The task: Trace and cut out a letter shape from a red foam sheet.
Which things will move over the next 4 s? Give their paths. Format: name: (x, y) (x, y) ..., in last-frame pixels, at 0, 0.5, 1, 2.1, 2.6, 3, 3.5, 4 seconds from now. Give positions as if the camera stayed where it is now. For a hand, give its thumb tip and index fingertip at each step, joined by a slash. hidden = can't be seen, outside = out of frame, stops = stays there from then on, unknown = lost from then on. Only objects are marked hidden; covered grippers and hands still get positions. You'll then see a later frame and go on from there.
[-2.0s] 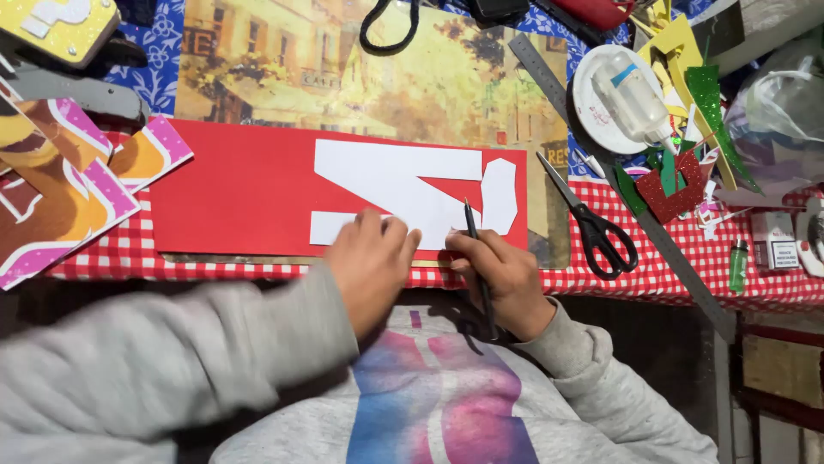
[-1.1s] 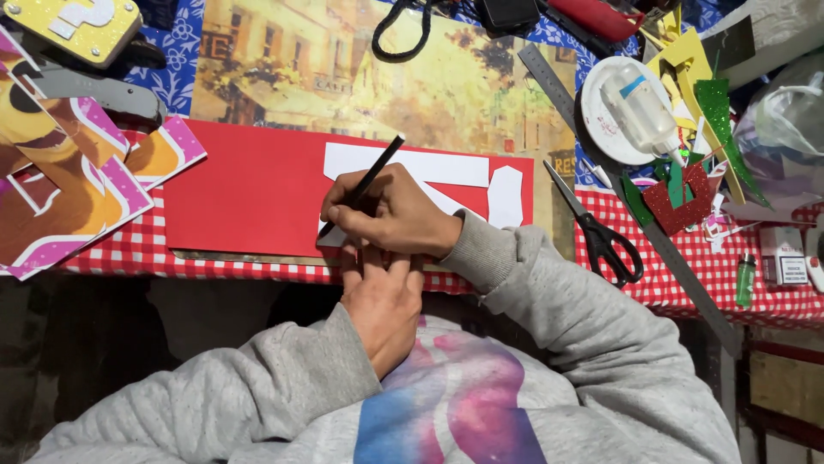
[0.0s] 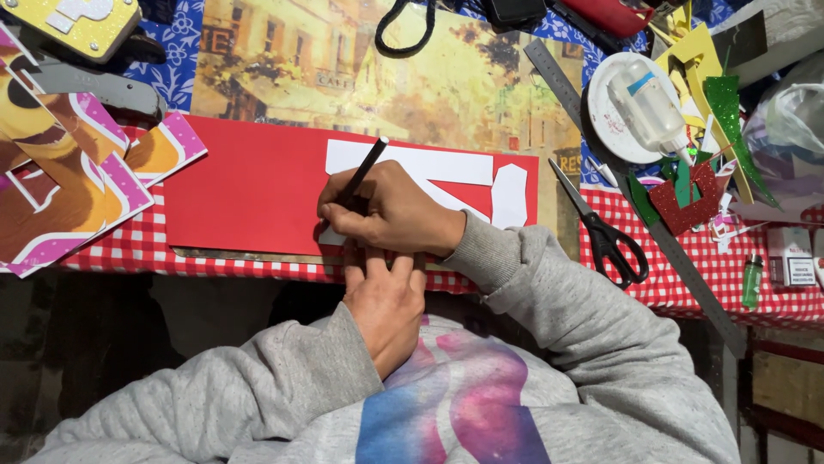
black pencil: (355, 182) (369, 169) (367, 177) (453, 191) (456, 196) (437, 193) (389, 156) (356, 138)
left hand: (405, 307)/(395, 282) (406, 301)/(396, 269) (411, 306)/(398, 276) (411, 301)/(406, 252) (414, 310)/(406, 255) (415, 310)/(406, 258) (414, 311)/(412, 250) (414, 311)/(414, 242)
right hand: (327, 216)/(325, 216) (336, 191)/(335, 191) (336, 198)/(335, 198) (420, 209)/(418, 212) (422, 212)/(421, 212) (409, 210)/(411, 209) (378, 194)/(381, 190) (348, 178)/(346, 173)

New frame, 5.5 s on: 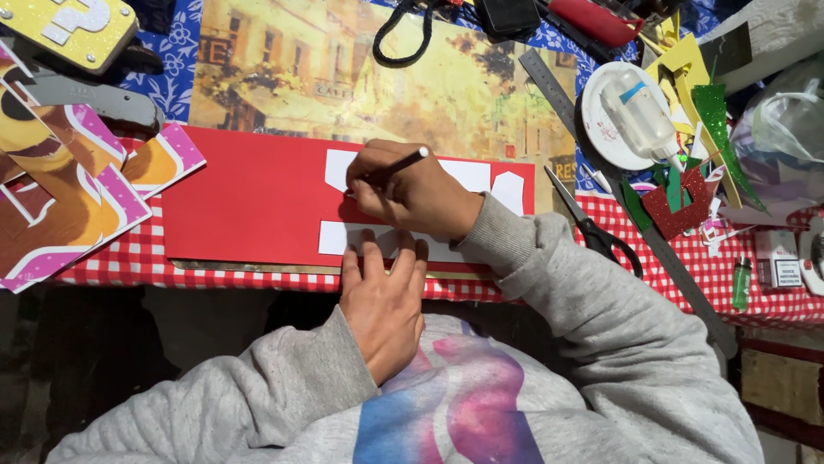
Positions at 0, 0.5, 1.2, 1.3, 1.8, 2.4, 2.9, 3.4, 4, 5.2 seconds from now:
black pencil: (386, 171) (436, 192) (706, 304) (733, 305) (771, 207) (823, 276) (739, 290) (738, 275) outside (498, 194)
large irregular white paper scrap: hidden hidden (817, 232) (817, 232) (817, 232) (817, 232) (817, 232) (817, 232) (812, 237) (535, 245)
left hand: (416, 311)/(415, 248) (418, 313)/(409, 262) (414, 313)/(422, 250) (415, 308)/(422, 253) (414, 294)/(417, 268) (413, 292)/(421, 265) (414, 290)/(421, 266) (415, 287)/(418, 269) (411, 285)/(417, 268) (444, 278)/(452, 256)
right hand: (355, 189)/(355, 183) (409, 207)/(408, 207) (664, 260)/(664, 246) (700, 262)/(699, 250) (753, 192)/(752, 189) (808, 264)/(819, 273) (728, 275)/(738, 284) (712, 265)/(736, 269) (806, 249)/outside (478, 200)/(493, 188)

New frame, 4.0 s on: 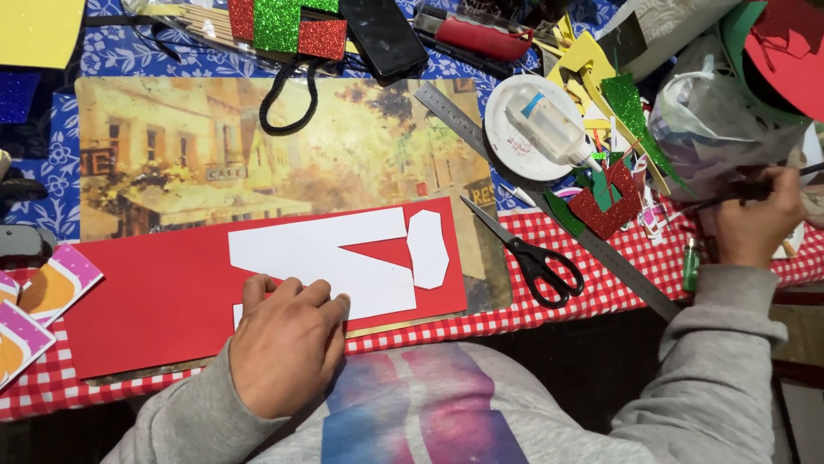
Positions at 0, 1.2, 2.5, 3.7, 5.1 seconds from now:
black pencil: (753, 189) (405, 220) (404, 203) (398, 212) (382, 212)
large irregular white paper scrap: (724, 189) (400, 275) (390, 202) (400, 203) (400, 203)
left hand: (336, 329)/(342, 309) (366, 315)/(367, 292) (363, 305)/(367, 280) (374, 306)/(364, 264) (374, 308)/(364, 265)
right hand: (738, 197)/(753, 192) (388, 229)/(397, 215) (363, 229)/(359, 226) (355, 235)/(358, 232) (347, 229)/(354, 226)

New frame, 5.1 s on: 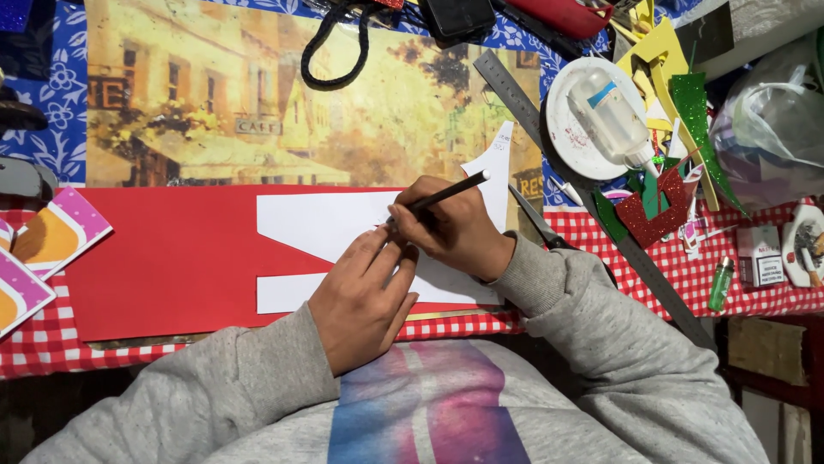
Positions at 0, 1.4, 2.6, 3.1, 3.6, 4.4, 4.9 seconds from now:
black pencil: (438, 196) (454, 185) (451, 210) (472, 190) (450, 204) (533, 223) (501, 317)
large irregular white paper scrap: (492, 210) (492, 210) (492, 210) (492, 210) (492, 210) (492, 210) (515, 244)
left hand: (414, 298)/(410, 252) (413, 296)/(410, 251) (412, 295)/(409, 252) (412, 295)/(410, 251) (412, 295)/(410, 251) (412, 295)/(410, 249) (391, 306)/(387, 284)
right hand: (396, 209)/(403, 206) (405, 201)/(405, 195) (409, 223)/(408, 216) (421, 212)/(420, 208) (412, 219)/(410, 212) (485, 198)/(479, 182) (472, 320)/(481, 300)

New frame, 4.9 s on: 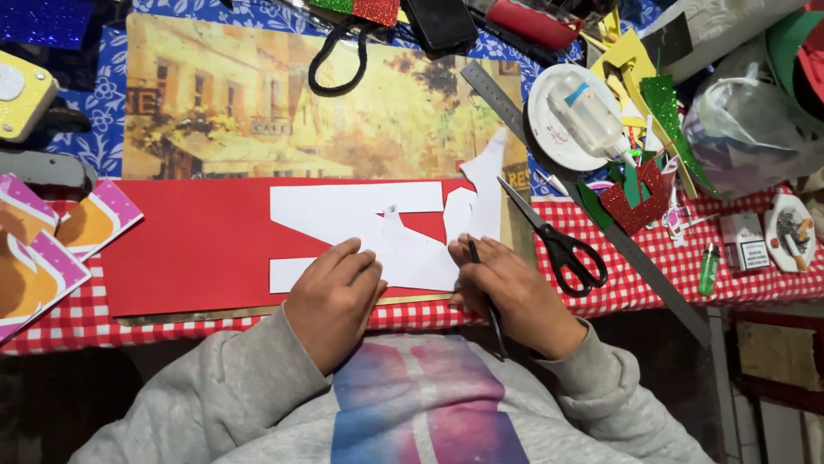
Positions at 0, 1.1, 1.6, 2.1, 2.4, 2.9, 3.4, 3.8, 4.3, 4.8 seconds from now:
black pencil: (485, 294) (795, 337) (694, 311) (503, 240) (513, 230) (427, 106) (436, 152) (410, 173) (404, 175) (381, 202)
small white polygonal paper template: (458, 214) (458, 214) (458, 214) (473, 241) (477, 244) (401, 117) (368, 130) stops
large irregular white paper scrap: (485, 213) hidden (703, 257) stops
left hand: (381, 287)/(376, 266) (379, 290)/(381, 262) (375, 290)/(378, 269) (377, 288)/(380, 267) (378, 287)/(381, 266) (368, 284)/(378, 265) (371, 284)/(376, 257) (371, 285)/(375, 265) (400, 289)/(378, 256) (399, 304)/(389, 299)
right hand: (459, 299)/(466, 279) (752, 304)/(764, 296) (670, 277)/(680, 271) (469, 260)/(496, 217) (498, 222)/(514, 208) (415, 78)/(438, 63) (387, 149)/(372, 146) (369, 177)/(356, 179) (361, 184)/(345, 178) (356, 245)/(344, 240)

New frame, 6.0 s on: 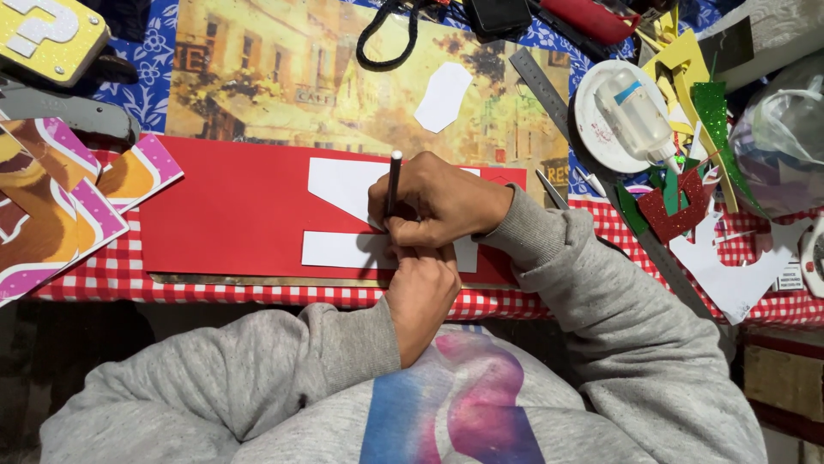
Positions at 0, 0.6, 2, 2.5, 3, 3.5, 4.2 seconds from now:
black pencil: (393, 191) (326, 202) (381, 188) (360, 178) (322, 161) (369, 118) (358, 122)
left hand: (430, 277)/(426, 266) (431, 281)/(426, 279) (430, 276)/(419, 253) (428, 279)/(415, 263) (423, 271)/(410, 253) (422, 268)/(412, 246) (399, 248)/(399, 211)
right hand: (395, 228)/(386, 226) (345, 236)/(328, 227) (388, 227)/(383, 227) (361, 215)/(357, 215) (323, 196)/(321, 196) (340, 151)/(332, 154) (335, 157)/(329, 154)

